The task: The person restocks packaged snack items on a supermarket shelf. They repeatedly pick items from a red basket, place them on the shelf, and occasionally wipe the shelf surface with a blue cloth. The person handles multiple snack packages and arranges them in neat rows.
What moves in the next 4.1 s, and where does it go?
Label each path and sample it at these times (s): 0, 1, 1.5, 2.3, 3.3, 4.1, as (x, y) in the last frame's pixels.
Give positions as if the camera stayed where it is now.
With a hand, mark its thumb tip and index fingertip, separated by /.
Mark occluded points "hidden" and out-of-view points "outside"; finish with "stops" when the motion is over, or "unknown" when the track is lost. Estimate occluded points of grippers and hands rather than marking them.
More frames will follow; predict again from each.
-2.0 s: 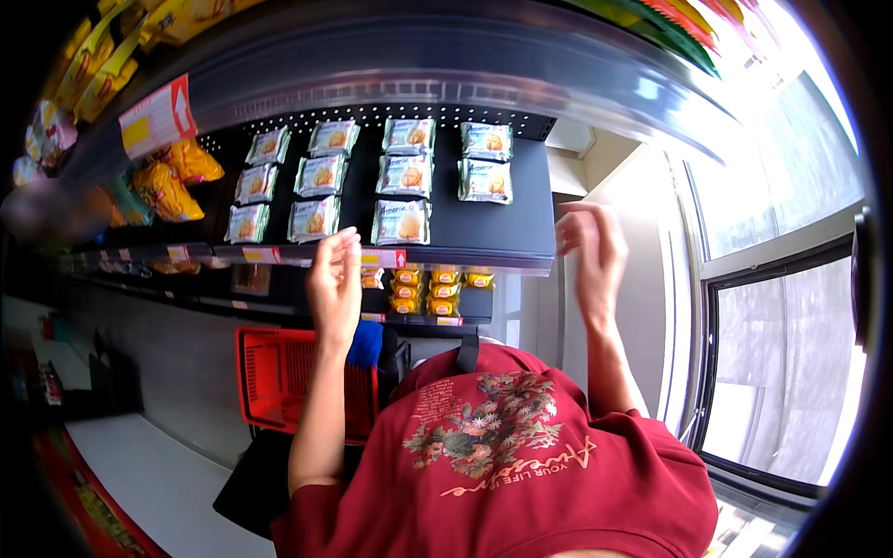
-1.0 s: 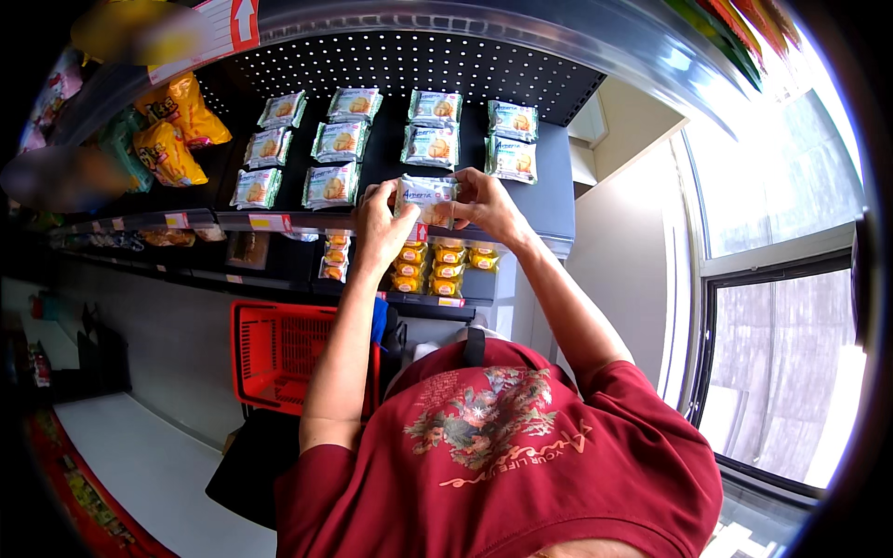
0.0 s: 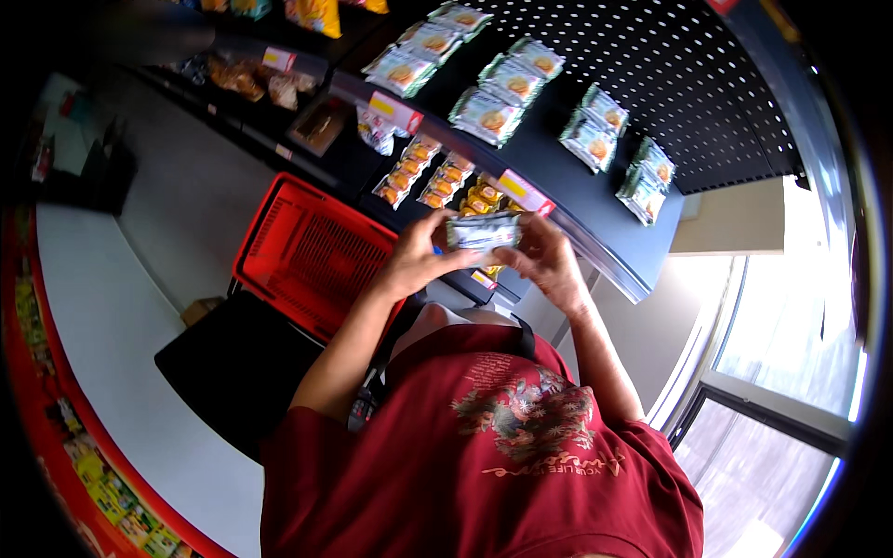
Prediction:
stack of white-green biscuit packets: (484, 232) (395, 277) hidden hidden hidden (380, 280)
stack of white-green biscuit packets: (642, 198) (642, 198) (642, 198) (642, 198) (629, 218) (346, 243)
left hand: (475, 259)/(468, 229) (390, 277)/(389, 272) (389, 274)/(388, 271) (556, 196)/(561, 178) (610, 222)/(621, 192) (347, 256)/(345, 257)
right hand: (501, 255)/(508, 230) (527, 319)/(526, 305) (532, 314)/(533, 302) (660, 225)/(665, 221) (634, 236)/(645, 217) (528, 282)/(524, 259)

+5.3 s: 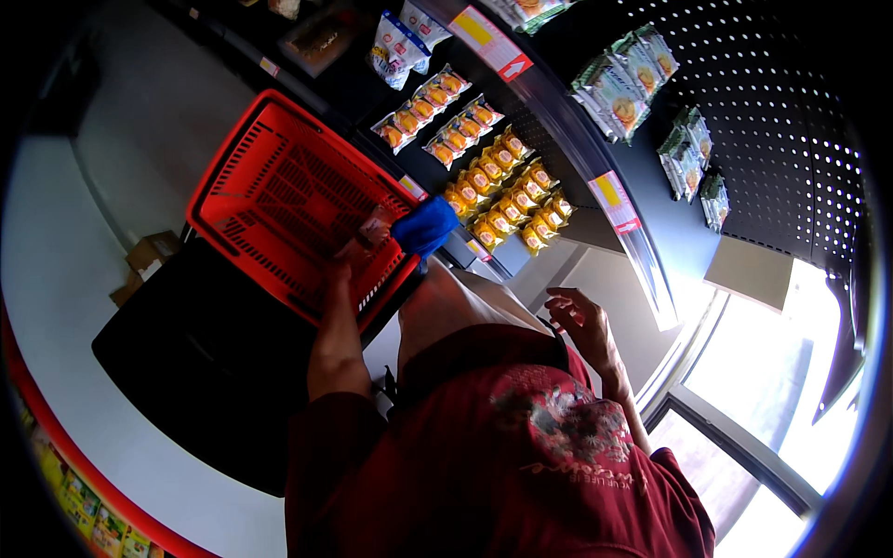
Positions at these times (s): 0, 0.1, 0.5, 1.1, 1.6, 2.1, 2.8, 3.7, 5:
stack of white-green biscuit packets: (611, 98) (611, 98) (611, 98) (584, 85) (616, 97) (622, 104) (643, 130) (348, 216) (352, 210)
left hand: (349, 251)/(345, 243) (343, 250)/(340, 245) (369, 176)/(367, 169) (562, 72)/(535, 43) (584, 96)/(574, 70) (566, 103)/(586, 56) (593, 147)/(577, 104) (349, 219)/(342, 218) outside
right hand: (556, 311)/(551, 294) (559, 310)/(555, 292) (597, 275)/(593, 256) (598, 103)/(597, 107) (609, 120)/(618, 101) (603, 136)/(626, 106) (627, 158)/(636, 114) (517, 283)/(510, 265) (577, 62)/(566, 52)

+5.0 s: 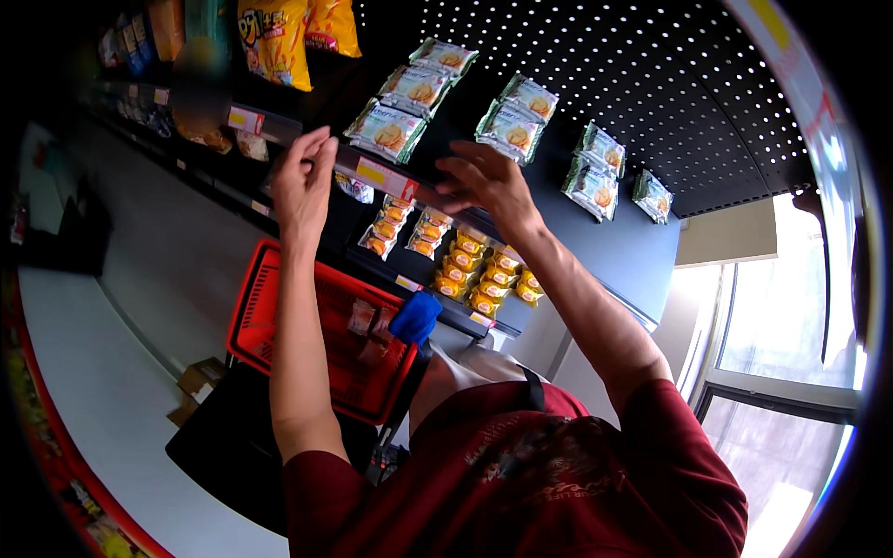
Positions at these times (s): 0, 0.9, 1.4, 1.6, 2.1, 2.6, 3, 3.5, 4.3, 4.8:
stack of white-green biscuit packets: (386, 131) (391, 139) (425, 140) (426, 142) (353, 225) (344, 351) (358, 349) (358, 348) (354, 345) (351, 343)
left hand: (331, 145)/(325, 136) (369, 133)/(365, 126) (401, 149)/(399, 104) (408, 160)/(414, 120) (351, 254)/(334, 216) (341, 351)/(337, 358) (356, 346)/(353, 351) (360, 348)/(354, 352) (347, 351)/(343, 354) (319, 309)/(315, 304)
right hand: (455, 165)/(455, 151) (398, 153)/(420, 133) (436, 160)/(456, 123) (440, 169)/(454, 138) (386, 238)/(386, 191) (455, 347)/(445, 332) (488, 365)/(482, 352) (483, 364)/(478, 352) (483, 368)/(478, 356) (487, 353)/(482, 340)

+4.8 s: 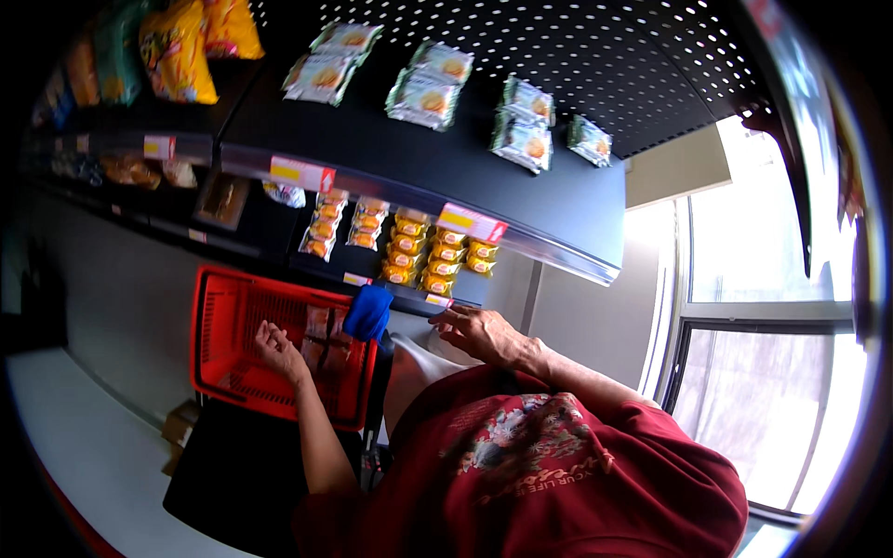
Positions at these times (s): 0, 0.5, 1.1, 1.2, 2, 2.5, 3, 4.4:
stack of white-green biscuit packets: (589, 141) (589, 141) (574, 154) (579, 157) (590, 222) (319, 324) (297, 325) (291, 318)
left hand: (270, 327)/(266, 323) (479, 203)/(477, 179) (571, 133)/(560, 113) (565, 132)/(558, 108) (581, 245)/(563, 205) (322, 336)/(313, 329) (296, 323)/(286, 327) (249, 286)/(235, 274)
right hand: (446, 335)/(438, 322) (592, 189)/(589, 179) (592, 144)/(589, 140) (592, 145)/(588, 140) (604, 242)/(598, 211) (458, 334)/(445, 311) (469, 345)/(462, 331) (493, 295)/(479, 282)

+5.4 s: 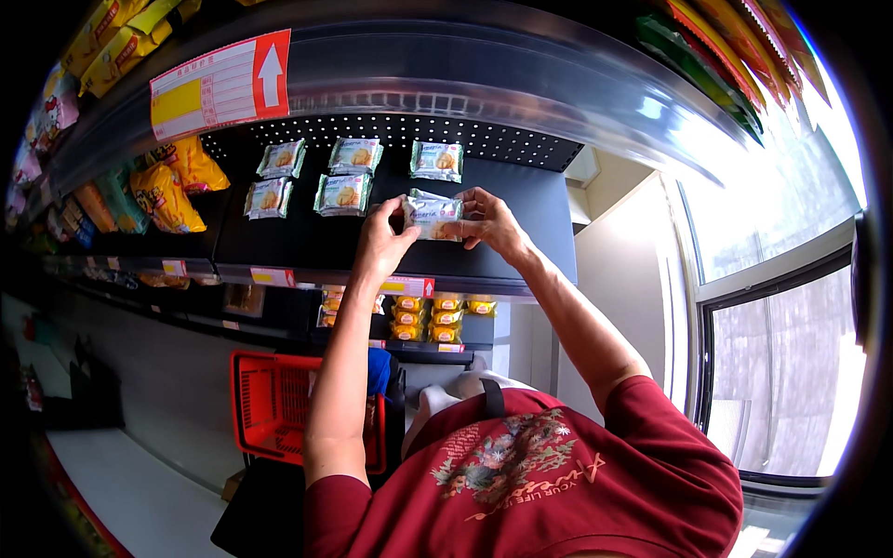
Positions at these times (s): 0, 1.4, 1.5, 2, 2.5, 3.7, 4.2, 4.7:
stack of white-green biscuit packets: (433, 215) (321, 394) (319, 413) (331, 411) (332, 413) hidden hidden hidden
stack of white-green biscuit packets: (437, 160) (437, 160) (437, 160) (437, 160) (437, 160) (437, 160) (436, 168) (442, 195)
left hand: (415, 228)/(403, 194) (322, 402)/(323, 405) (322, 416)/(321, 422) (333, 415)/(326, 416) (334, 418)/(327, 422) (411, 158)/(398, 153) (417, 179)/(414, 163) (424, 214)/(418, 188)
right hand: (447, 229)/(453, 206) (389, 381)/(373, 362) (407, 385)/(392, 370) (433, 391)/(425, 380) (432, 388)/(425, 377) (460, 158)/(471, 156) (451, 180)/(455, 172) (458, 213)/(461, 185)

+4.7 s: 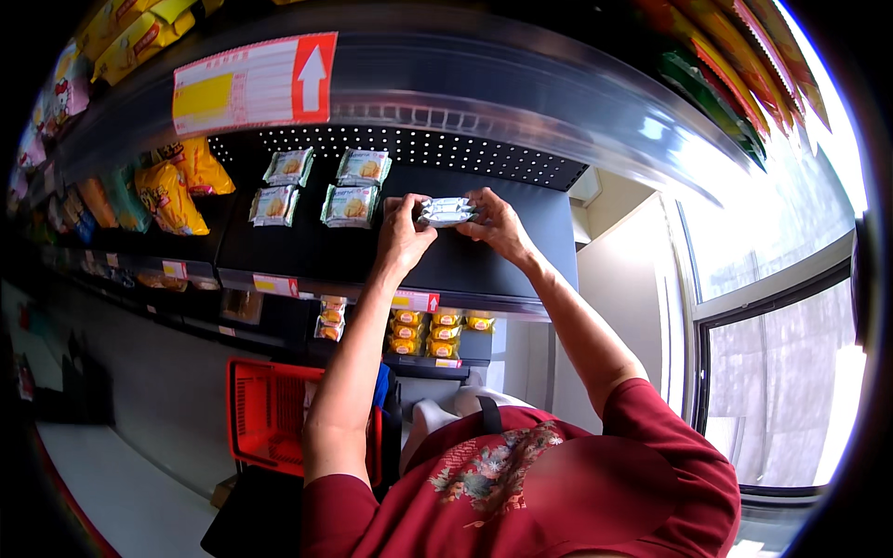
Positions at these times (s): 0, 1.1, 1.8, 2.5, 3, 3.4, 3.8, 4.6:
stack of white-green biscuit packets: (446, 211) (301, 418) (306, 391) (289, 393) stops
stack of white-green biscuit packets: (349, 205) (349, 205) (349, 205) (349, 205) (349, 205) (354, 205) (358, 228) (305, 337)
left hand: (428, 229)/(423, 202) (298, 420)/(303, 427) (305, 393)/(305, 398) (269, 395)/(270, 393) (301, 262)/(295, 246) (342, 205)/(328, 201) (349, 248)/(335, 225) (316, 357)/(299, 333)
right hand: (462, 229)/(465, 202) (428, 402)/(425, 395) (437, 399)/(436, 394) (409, 398)/(402, 390) (393, 232)/(398, 219) (365, 202)/(381, 200) (373, 237)/(378, 212) (346, 332)/(335, 303)

